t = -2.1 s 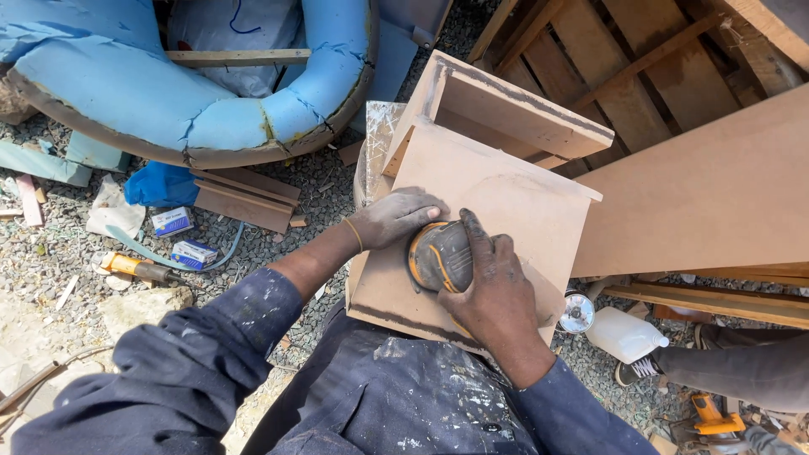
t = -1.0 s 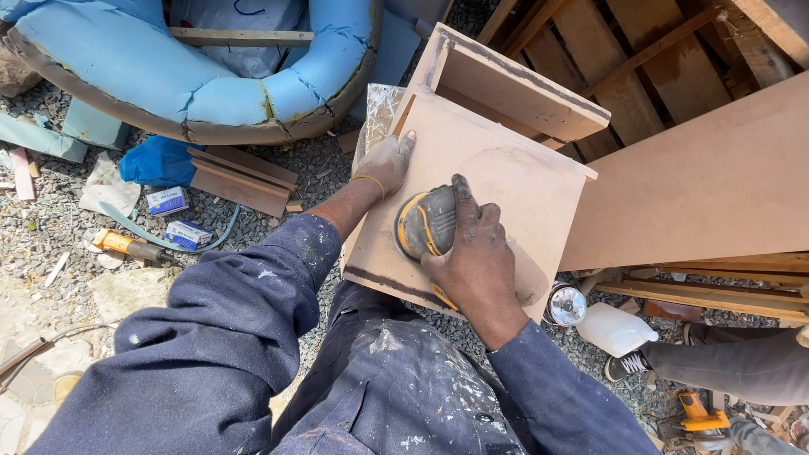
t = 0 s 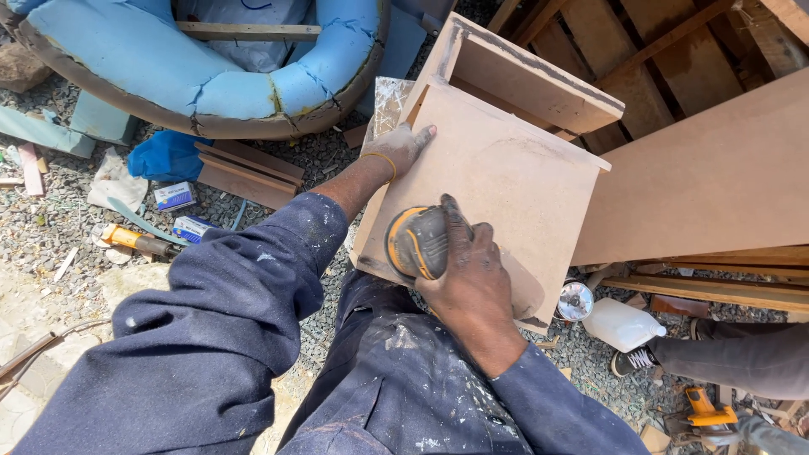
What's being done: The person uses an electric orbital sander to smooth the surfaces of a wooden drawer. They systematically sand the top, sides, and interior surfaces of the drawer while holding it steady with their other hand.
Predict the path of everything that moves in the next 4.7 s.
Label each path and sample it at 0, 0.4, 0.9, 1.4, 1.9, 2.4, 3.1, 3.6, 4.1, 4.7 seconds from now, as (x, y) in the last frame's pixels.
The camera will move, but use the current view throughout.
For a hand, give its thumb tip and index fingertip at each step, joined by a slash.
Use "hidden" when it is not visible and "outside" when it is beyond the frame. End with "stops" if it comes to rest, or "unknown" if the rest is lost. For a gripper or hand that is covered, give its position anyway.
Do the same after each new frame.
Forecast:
orange and grey orbital sander: (421, 243) (559, 310) (543, 291) (555, 295) (570, 299) (570, 289) (509, 281) (580, 312) (528, 283) (543, 295)
wooden drawer unit: (484, 177) (497, 187) (504, 180) (497, 179) stops
left hand: (434, 127)/(409, 135) (468, 177)/(450, 130) (503, 216)/(501, 168) (499, 212)/(499, 162) (499, 212)/(500, 162) (501, 211)/(501, 161) (498, 207)/(500, 161) (497, 207)/(500, 162) (496, 206)/(499, 161) (494, 198)/(497, 155)
right hand: (433, 280)/(451, 201) (556, 336)/(609, 280) (540, 321)/(585, 262) (554, 322)/(593, 262) (567, 328)/(609, 268) (565, 317)/(605, 260) (513, 315)/(540, 243) (573, 336)/(624, 278) (529, 315)/(564, 252) (538, 322)/(580, 262)

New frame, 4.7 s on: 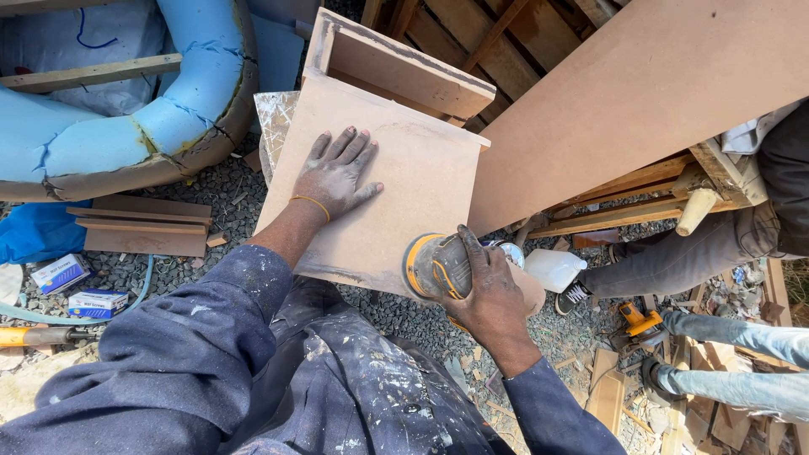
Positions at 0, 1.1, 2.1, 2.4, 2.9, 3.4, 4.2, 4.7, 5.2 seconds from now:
orange and grey orbital sander: (440, 267) (445, 249) (413, 236) (395, 234) (384, 233) (363, 218) (443, 254) (429, 243) (324, 205)
wooden drawer unit: (377, 164) (388, 153) (380, 137) (373, 133) (370, 131) (374, 137) (383, 136) (379, 142) (378, 132)
left hand: (380, 188)/(374, 147) (332, 182)/(315, 146) (331, 186)/(314, 143) (329, 183)/(313, 142) (318, 176)/(310, 140) (318, 175)/(311, 140) (317, 174)/(313, 139) (315, 174)/(312, 140) (305, 160)/(319, 153)
right hand: (442, 292)/(463, 227) (438, 265)/(465, 208) (407, 248)/(453, 199) (390, 246)/(439, 200) (382, 247)/(430, 195) (360, 234)/(405, 180) (444, 268)/(483, 216) (428, 259)/(466, 208) (326, 229)/(341, 157)

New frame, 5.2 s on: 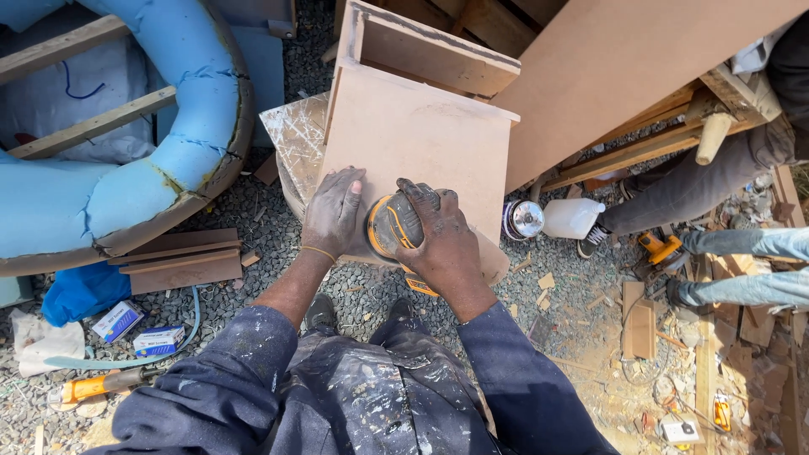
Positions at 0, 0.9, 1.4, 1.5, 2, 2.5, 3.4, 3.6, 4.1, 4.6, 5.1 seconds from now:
orange and grey orbital sander: (397, 226) (467, 235) (413, 227) (405, 224) (461, 238) (426, 244) (410, 238) (391, 235) (334, 231) (362, 221) (343, 221)
wooden drawer unit: (420, 142) (419, 166) (413, 184) (413, 184) (412, 183) (419, 200) (405, 199) (400, 201) (386, 196) (391, 192) (389, 200)
left hand: (360, 184)/(365, 172) (488, 265)/(443, 226) (500, 266)/(438, 244) (501, 256)/(432, 242) (516, 265)/(481, 252) (478, 262)/(453, 250) (469, 257)/(444, 253) (454, 255)/(429, 251) (408, 247)/(381, 243) (429, 248)/(404, 238) (420, 252)/(322, 224)
right hand: (403, 247)/(404, 179) (471, 269)/(451, 194) (417, 250)/(404, 180) (408, 245)/(398, 169) (467, 260)/(459, 186) (429, 263)/(416, 211) (415, 256)/(404, 195) (399, 253)/(386, 193) (336, 250)/(329, 184) (356, 243)/(357, 164) (334, 247)/(331, 169)

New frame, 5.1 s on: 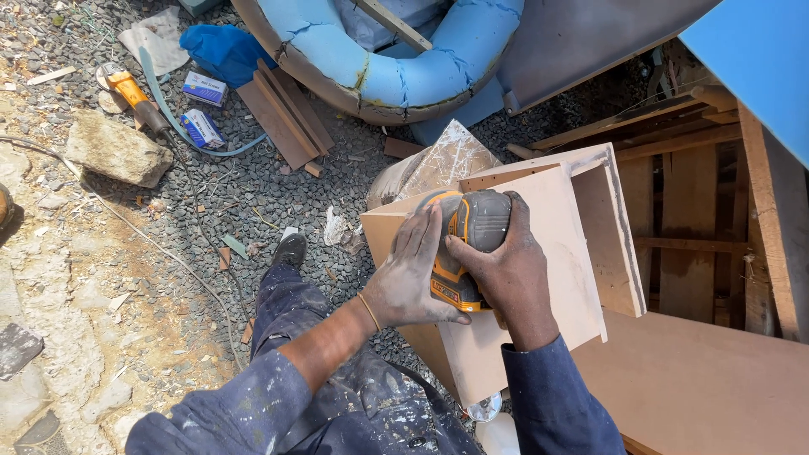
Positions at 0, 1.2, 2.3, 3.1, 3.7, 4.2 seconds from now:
orange and grey orbital sander: (469, 231) (489, 289) (483, 227) (521, 349) (499, 312) (484, 222)
wooden drawer unit: (506, 263) (541, 290) (530, 268) (549, 288) (554, 287) (550, 267)
left hand: (472, 320)/(445, 215) (475, 305)/(490, 283) (461, 245)/(479, 216) (508, 361)/(533, 328) (490, 335)/(516, 297) (453, 251)/(479, 221)
right hand: (447, 236)/(506, 196) (467, 308)/(523, 247) (463, 233)/(523, 198) (504, 353)/(561, 313) (481, 319)/(541, 280) (466, 227)/(527, 199)

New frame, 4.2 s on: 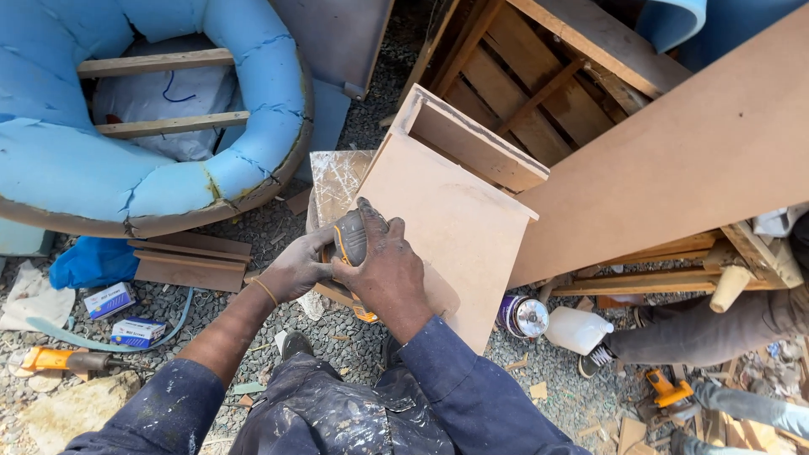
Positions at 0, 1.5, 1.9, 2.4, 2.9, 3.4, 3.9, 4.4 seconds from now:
orange and grey orbital sander: (350, 246) (457, 175) (466, 210) (470, 171) (447, 180) (438, 171) (398, 163) (388, 184)
wooden drawer unit: (436, 221) (448, 253) (454, 238) (457, 227) (485, 214) (451, 223) (435, 182) (431, 188)
left hand: (361, 275)/(363, 236) (401, 266)/(379, 300) (406, 261)/(411, 288) (420, 280)/(417, 282) (362, 231)/(373, 246) (379, 148)/(376, 143) (339, 164)/(328, 150) (337, 148)/(337, 134)
right hand: (339, 263)/(366, 202) (464, 189)/(469, 134) (470, 222)/(476, 166) (472, 181)/(478, 127) (453, 192)/(458, 139) (435, 182)/(468, 146) (395, 179)/(427, 132) (376, 203)/(424, 156)

